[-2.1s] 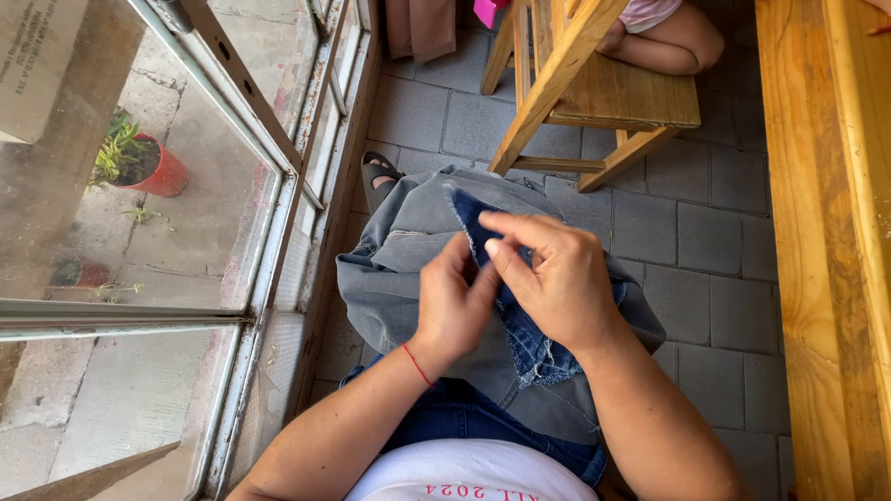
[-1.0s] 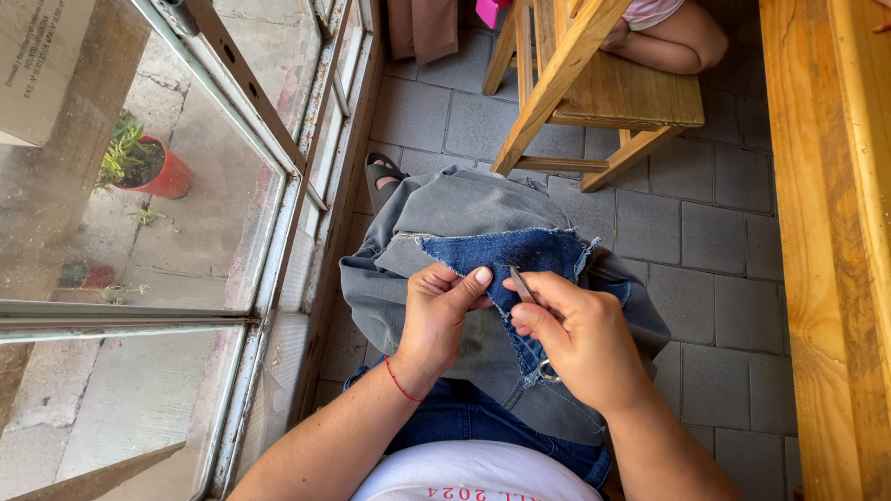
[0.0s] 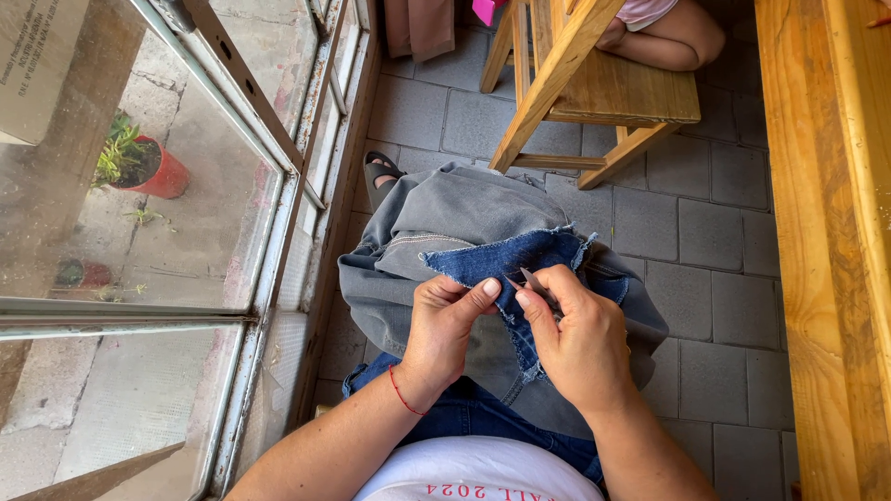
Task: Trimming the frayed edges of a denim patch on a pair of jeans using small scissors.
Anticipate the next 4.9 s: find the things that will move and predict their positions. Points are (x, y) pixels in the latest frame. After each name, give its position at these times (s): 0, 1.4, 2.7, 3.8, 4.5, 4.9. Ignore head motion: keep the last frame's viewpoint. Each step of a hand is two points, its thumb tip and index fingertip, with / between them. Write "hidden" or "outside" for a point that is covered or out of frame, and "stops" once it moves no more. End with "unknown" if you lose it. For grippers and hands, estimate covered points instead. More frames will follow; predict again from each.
small metal scissors: (551, 303) (556, 302) (578, 304) (573, 288) (563, 291) (571, 287)
left hand: (495, 285)/(493, 283) (508, 289)/(506, 282) (495, 276)/(491, 285) (483, 265)/(486, 277) (505, 273)/(509, 284) (502, 281)/(503, 289)
right hand: (525, 287)/(528, 295) (523, 278)/(532, 292) (524, 285)/(536, 271) (517, 265)/(519, 277) (510, 256)/(521, 270) (520, 247)/(534, 262)

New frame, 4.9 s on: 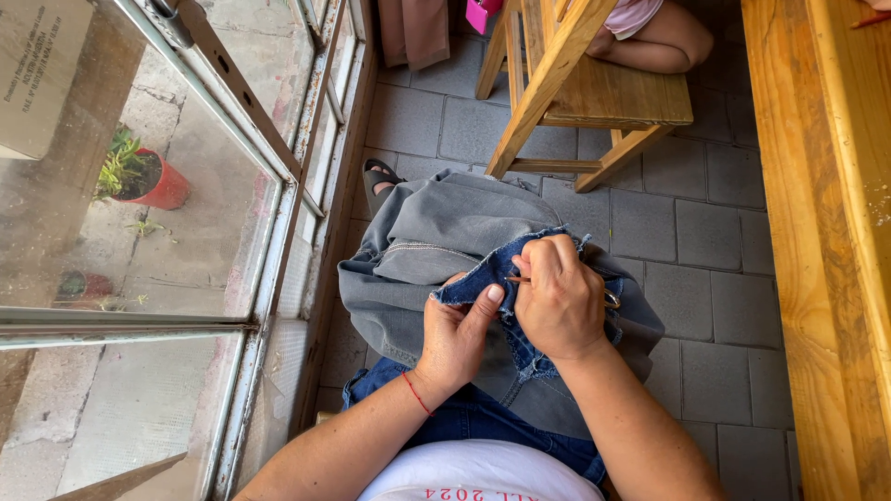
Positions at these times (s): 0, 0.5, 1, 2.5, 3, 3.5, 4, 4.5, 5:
frayed blue denim patch: (507, 278) (519, 310) (531, 294) (532, 284) (533, 286) (540, 289) (535, 296) (533, 294) (528, 275)
small metal scissors: (564, 289) (560, 294) hidden hidden (572, 267) (644, 262) (583, 267) hidden hidden
left hand: (497, 285)/(499, 293) (496, 282)/(502, 290) (477, 272)/(483, 286) (442, 237)/(404, 215) (524, 233)/(523, 230) (505, 234)/(502, 231) (515, 249)/(517, 244) (521, 239)/(511, 255) (449, 281)/(460, 291)
right hand: (514, 250)/(527, 265) (502, 281)/(517, 295) (572, 248)/(590, 252) (554, 286)/(553, 278) (548, 245)/(545, 242) (605, 238)/(601, 254) (550, 253)/(547, 225) (548, 236)/(548, 239) (520, 320)/(546, 301)

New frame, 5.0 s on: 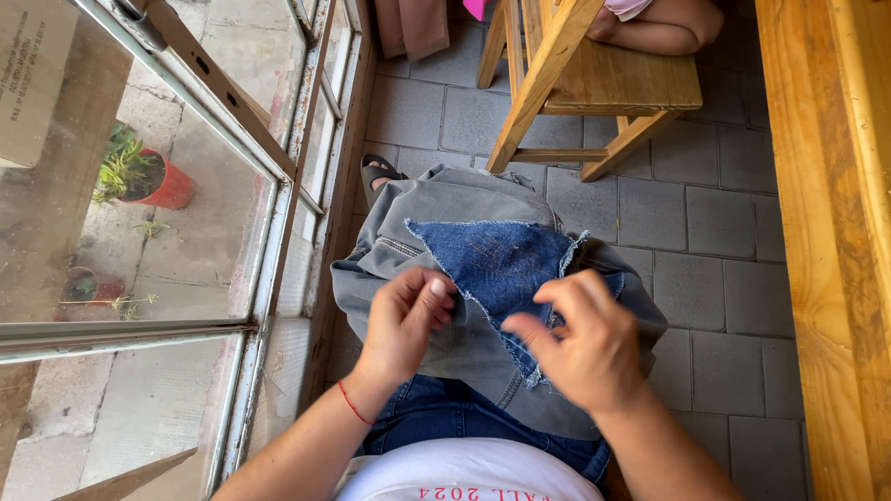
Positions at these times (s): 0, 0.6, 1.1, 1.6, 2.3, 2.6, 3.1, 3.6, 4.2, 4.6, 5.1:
small metal scissors: hidden (553, 333) (551, 337) (553, 334) (528, 322) (530, 322) (542, 312) (555, 308) hidden hidden hidden
left hand: (441, 280)/(454, 290) (468, 286)/(462, 278) (461, 247)/(448, 228) (464, 256)/(454, 257) (479, 280)/(481, 282) (478, 284)/(482, 286) (439, 221)/(440, 224) (480, 287)/(464, 275) (460, 274)/(442, 275) (501, 303)/(488, 293) (493, 286)/(494, 277)
right hand: (512, 321)/(539, 301) (503, 309)/(497, 314) (498, 315)/(492, 321) (503, 318)/(504, 335) (502, 311)/(496, 319) (498, 311)/(495, 321) (521, 303)/(517, 308) (538, 296)/(530, 291) (523, 356)/(519, 353) (522, 363)/(528, 372) (543, 342)/(531, 328)

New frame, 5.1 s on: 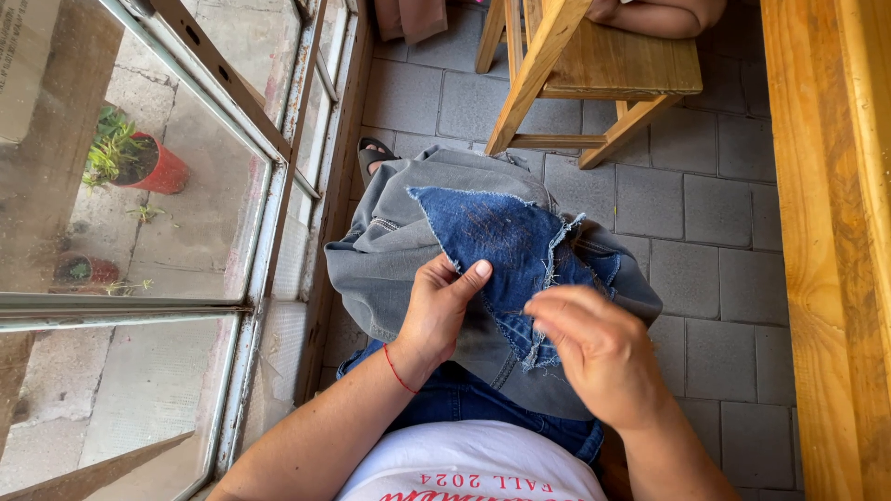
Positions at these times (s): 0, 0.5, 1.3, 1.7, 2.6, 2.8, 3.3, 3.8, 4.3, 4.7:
small metal scissors: hidden (592, 280) (593, 268) (564, 277) hidden hidden (564, 275) hidden hidden hidden
left hand: (489, 266)/(490, 258) (508, 274)/(497, 275) (500, 276)/(493, 269) (523, 283)/(515, 268) (519, 263)/(509, 269) (524, 263)/(516, 267) (520, 262)/(518, 260) (501, 259)/(501, 257) (502, 274)/(501, 266) (532, 269)/(520, 263)
right hand: (539, 320)/(527, 306) (545, 267)/(529, 270) (542, 260)/(528, 258) (515, 262)/(507, 267) (574, 247)/(569, 251) (526, 284)/(535, 259) (518, 265)/(518, 279) (565, 260)/(562, 273) (532, 285)/(548, 250) (550, 275)/(545, 221)

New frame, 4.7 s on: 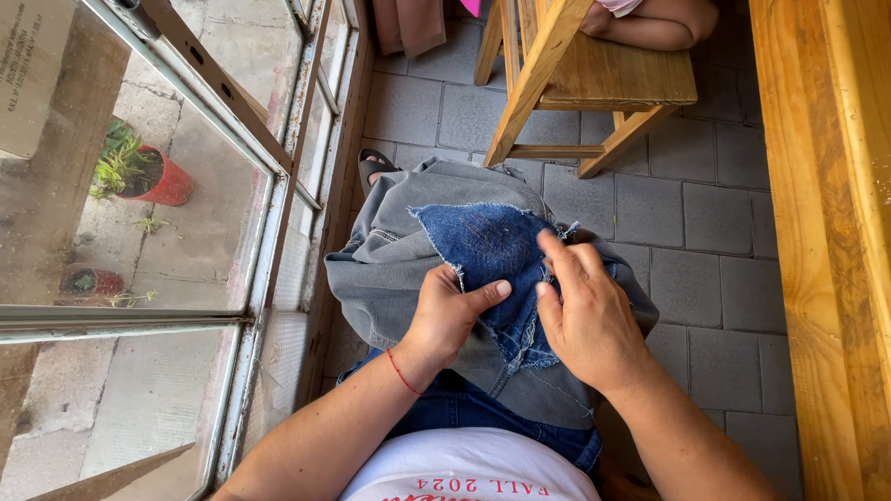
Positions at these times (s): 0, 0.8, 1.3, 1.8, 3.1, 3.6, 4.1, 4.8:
small metal scissors: hidden (592, 267) (569, 269) (598, 252) (592, 246) (576, 252) (590, 245) (586, 247)
left hand: (528, 279)/(516, 273) (508, 270)/(506, 264) (510, 271)/(510, 263) (509, 274)/(505, 263) (507, 279)/(504, 265) stops
right hand: (545, 285)/(539, 232) (542, 259)/(524, 262) (535, 260)/(524, 258) (543, 247)/(527, 257) (538, 247)/(523, 257) (533, 252)/(518, 263) (541, 246)/(525, 256) (538, 250)/(529, 257)

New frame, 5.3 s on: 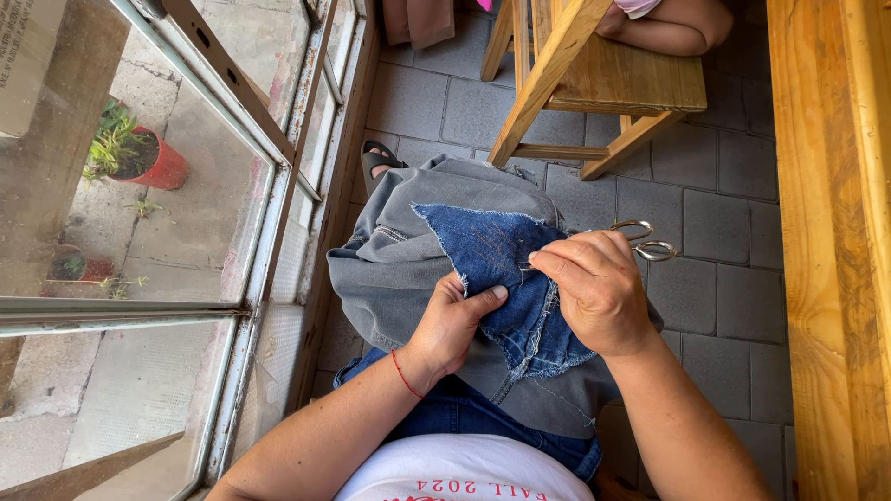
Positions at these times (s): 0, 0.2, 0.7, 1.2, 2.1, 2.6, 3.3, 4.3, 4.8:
frayed blue denim patch: (522, 283) (521, 282) (522, 283) (524, 284) (528, 297) stops
small metal scissors: (600, 255) (591, 257) (600, 251) (591, 264) hidden hidden (582, 280) (584, 281) (577, 283)
left hand: (515, 286)/(514, 273) (516, 286)/(515, 272) (516, 286)/(515, 274) (515, 286)/(515, 275) (525, 273)/(520, 239) (522, 263)/(519, 255) (513, 274)/(492, 251) (485, 260)/(480, 253) (470, 236)/(467, 244)
right hand: (550, 251)/(534, 262) (544, 254)/(530, 265) (551, 248)/(533, 260) (554, 249)/(544, 247) (524, 257)/(529, 265) (538, 259)/(543, 271) (547, 263)/(553, 277) (542, 273)/(563, 260) (530, 272)/(547, 281)

